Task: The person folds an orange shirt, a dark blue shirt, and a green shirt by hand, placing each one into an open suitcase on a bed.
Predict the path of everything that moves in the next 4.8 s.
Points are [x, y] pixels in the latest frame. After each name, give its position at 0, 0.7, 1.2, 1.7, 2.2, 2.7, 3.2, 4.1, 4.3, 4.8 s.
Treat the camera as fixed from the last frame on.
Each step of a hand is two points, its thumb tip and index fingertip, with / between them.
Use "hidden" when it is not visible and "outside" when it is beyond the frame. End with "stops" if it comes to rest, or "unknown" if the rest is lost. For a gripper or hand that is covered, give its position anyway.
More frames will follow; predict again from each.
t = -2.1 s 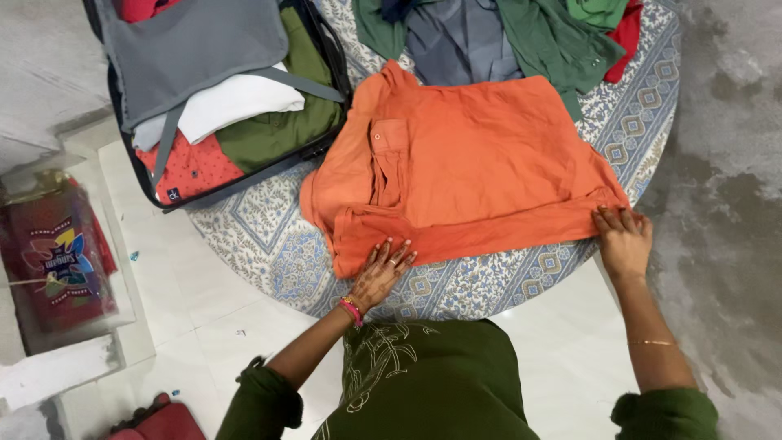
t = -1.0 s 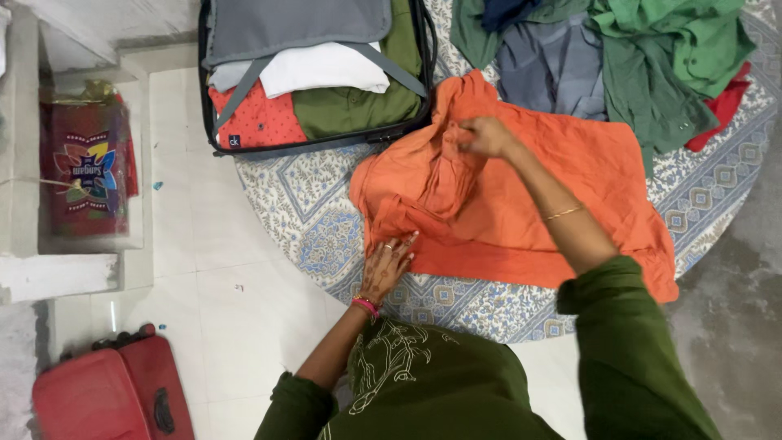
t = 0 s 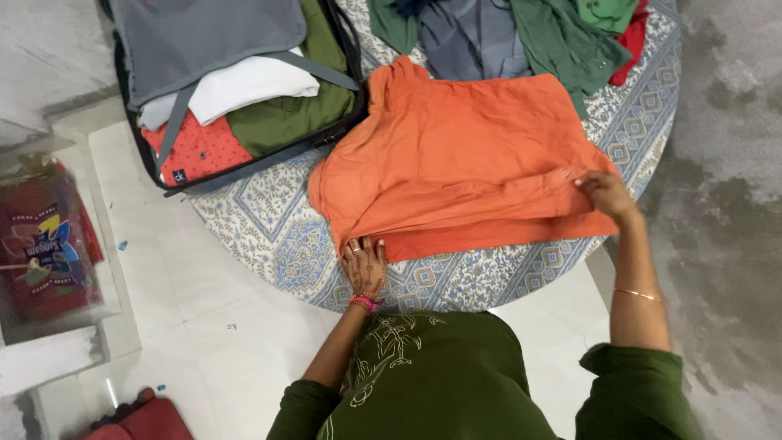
orange shirt: [458, 169] [469, 172] [473, 164] [468, 161] [492, 155] [486, 159] [494, 173] [482, 186] [476, 182] [474, 187]
left hand: [382, 244]/[365, 235] [408, 218]/[399, 196] [417, 127]/[421, 111] [430, 106]/[446, 76] [436, 102]/[457, 53] [429, 82]/[430, 69] [436, 145]/[443, 136] [379, 156]/[393, 168] [366, 151]/[373, 152] [331, 154]/[342, 149]
right hand: [579, 183]/[573, 181] [526, 202]/[552, 180] [591, 97]/[582, 78] [536, 124]/[526, 111] [610, 101]/[619, 78] [620, 75]/[625, 73] [655, 132]/[650, 111] [422, 99]/[432, 115] [425, 85]/[421, 85] [463, 158]/[464, 153]

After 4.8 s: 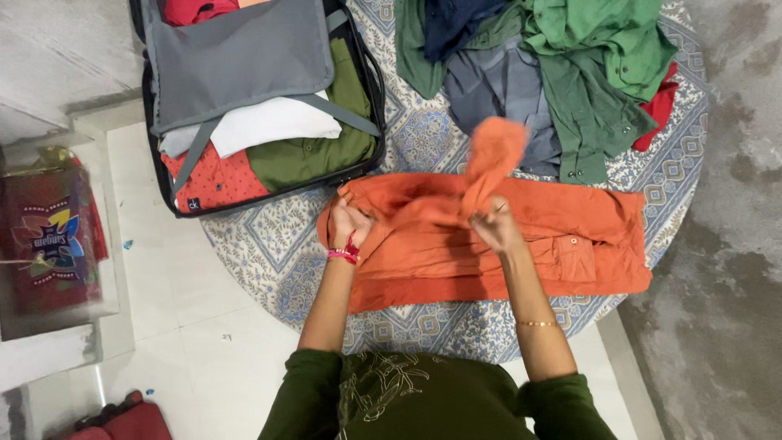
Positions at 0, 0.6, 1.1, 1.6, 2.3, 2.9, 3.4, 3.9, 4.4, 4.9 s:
left hand: [342, 191]/[354, 186] [350, 198]/[331, 180] [350, 221]/[338, 205] [387, 262]/[382, 247] [378, 210]/[371, 208] [411, 224]/[412, 202] [370, 232]/[360, 231] [371, 203]/[367, 211] [366, 197]/[364, 196] [364, 196]/[363, 194]
right hand: [474, 213]/[476, 209] [500, 270]/[504, 240] [518, 272]/[510, 257] [613, 270]/[606, 257] [624, 231]/[630, 208] [543, 225]/[563, 202] [458, 276]/[454, 263] [451, 267]/[446, 259] [451, 271]/[454, 268] [452, 267]/[469, 255]

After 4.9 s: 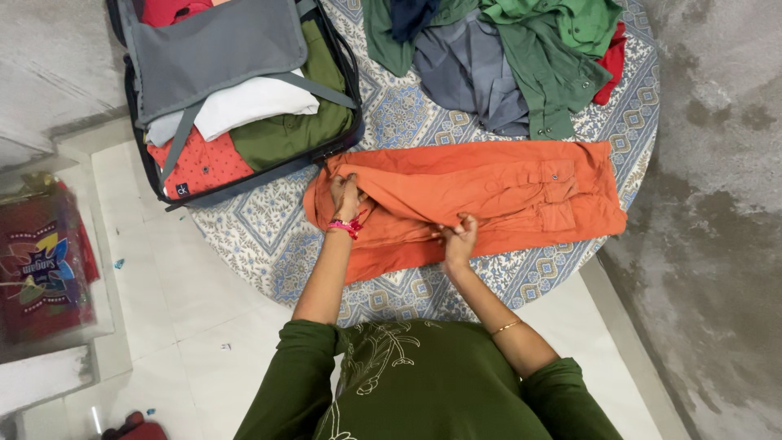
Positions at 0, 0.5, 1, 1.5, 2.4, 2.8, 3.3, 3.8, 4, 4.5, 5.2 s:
orange shirt: [464, 203] [470, 204] [470, 202] [474, 198] [475, 199] [475, 202] [475, 201] [428, 205] [420, 207] stops
left hand: [354, 169]/[352, 167] [340, 188]/[319, 183] [405, 211]/[400, 185] [411, 211]/[407, 184] [445, 203]/[434, 177] [533, 220]/[534, 190] [534, 199]/[531, 183] [425, 188]/[455, 184] [418, 181]/[444, 177] [415, 194]/[397, 183] [428, 197]/[422, 180]
right hand: [443, 227]/[458, 214] [480, 243]/[480, 229] [484, 207]/[500, 182] [573, 154]/[576, 132] [627, 185]/[645, 192] [605, 189]/[627, 199] [597, 182]/[607, 167] [454, 219]/[453, 203] [476, 212]/[478, 196] [451, 227]/[463, 200] [448, 233]/[457, 206]

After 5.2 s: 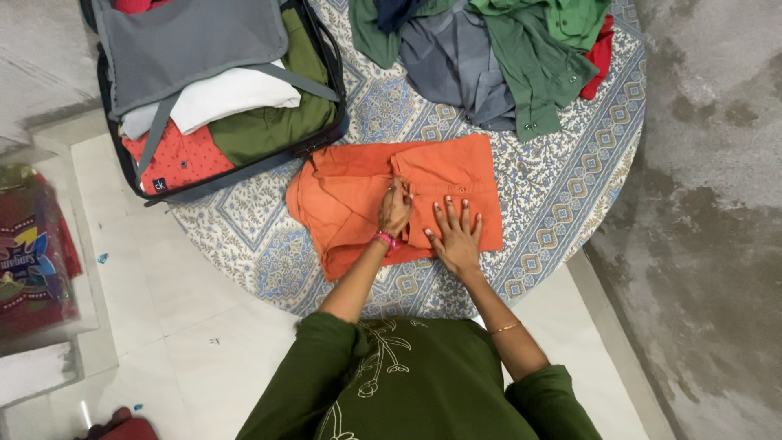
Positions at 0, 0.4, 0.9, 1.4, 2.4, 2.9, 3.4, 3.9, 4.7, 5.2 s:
orange shirt: [401, 205] [398, 206] [438, 196] [404, 202] [402, 208] [404, 208] [409, 172] [408, 216] stops
left hand: [409, 194]/[402, 178] [433, 214]/[421, 184] [476, 215]/[467, 181] [354, 172]/[364, 166] [388, 197]/[372, 170] [389, 205]/[378, 180] [368, 170]/[370, 151] [330, 205]/[354, 203] [353, 199]/[347, 197] [349, 195]/[351, 197]
right hand: [429, 230]/[437, 203] [485, 188]/[501, 182] [527, 172]/[528, 167] [390, 197]/[394, 180] [398, 228]/[407, 198] [430, 198]/[456, 183] [420, 183]/[413, 142] [413, 271]/[384, 245] [456, 192]/[472, 197] [463, 187]/[463, 188]

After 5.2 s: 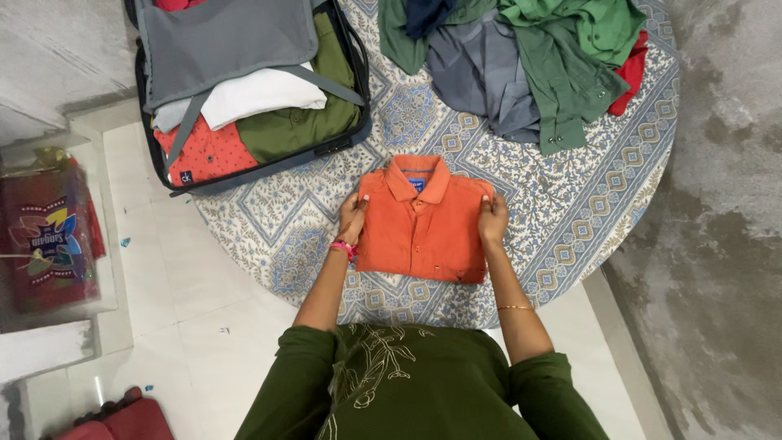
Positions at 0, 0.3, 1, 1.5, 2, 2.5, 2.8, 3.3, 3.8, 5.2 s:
orange shirt: [422, 222] [424, 219] [426, 218] [423, 219] [415, 214] [336, 123] [268, 30] outside outside outside
left hand: [368, 194]/[370, 196] [372, 200]/[362, 201] [376, 217]/[355, 182] [374, 230]/[375, 190] [366, 229]/[361, 182] [254, 149]/[246, 90] [180, 51]/outside outside outside outside
right hand: [485, 193]/[484, 194] [479, 199]/[496, 201] [480, 206]/[490, 201] [463, 228]/[480, 196] [462, 225]/[464, 188] [390, 124]/[390, 77] [309, 15]/outside outside outside outside

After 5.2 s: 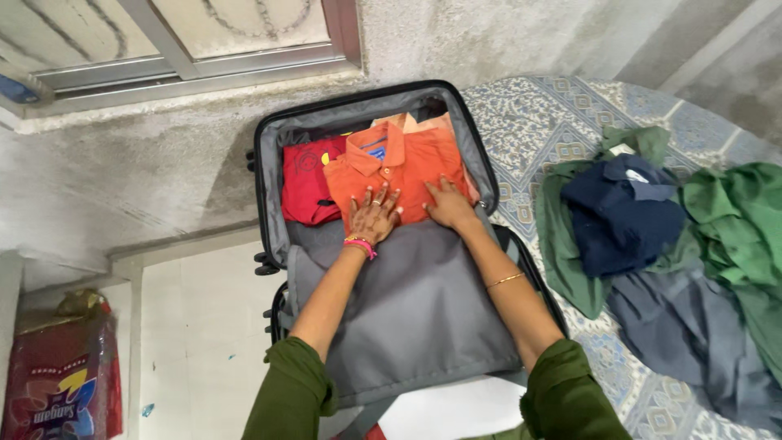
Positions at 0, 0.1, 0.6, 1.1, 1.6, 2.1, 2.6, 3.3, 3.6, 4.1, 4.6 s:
orange shirt: [396, 174] [397, 171] [380, 165] stops
dark blue shirt: [621, 214] [621, 214] [621, 214] [621, 214] [621, 214] [621, 289] outside outside outside outside outside
left hand: [400, 213]/[397, 191] [400, 211]/[396, 189] [494, 215]/[487, 185] [620, 265]/[619, 232] [628, 245]/[627, 201] [652, 350]/[652, 318] outside outside outside outside outside
right hand: [425, 207]/[427, 181] [428, 203]/[429, 179] [521, 230]/[527, 198] [644, 290]/[657, 261] [649, 283]/[656, 257] [661, 312]/[666, 300] outside outside outside outside outside

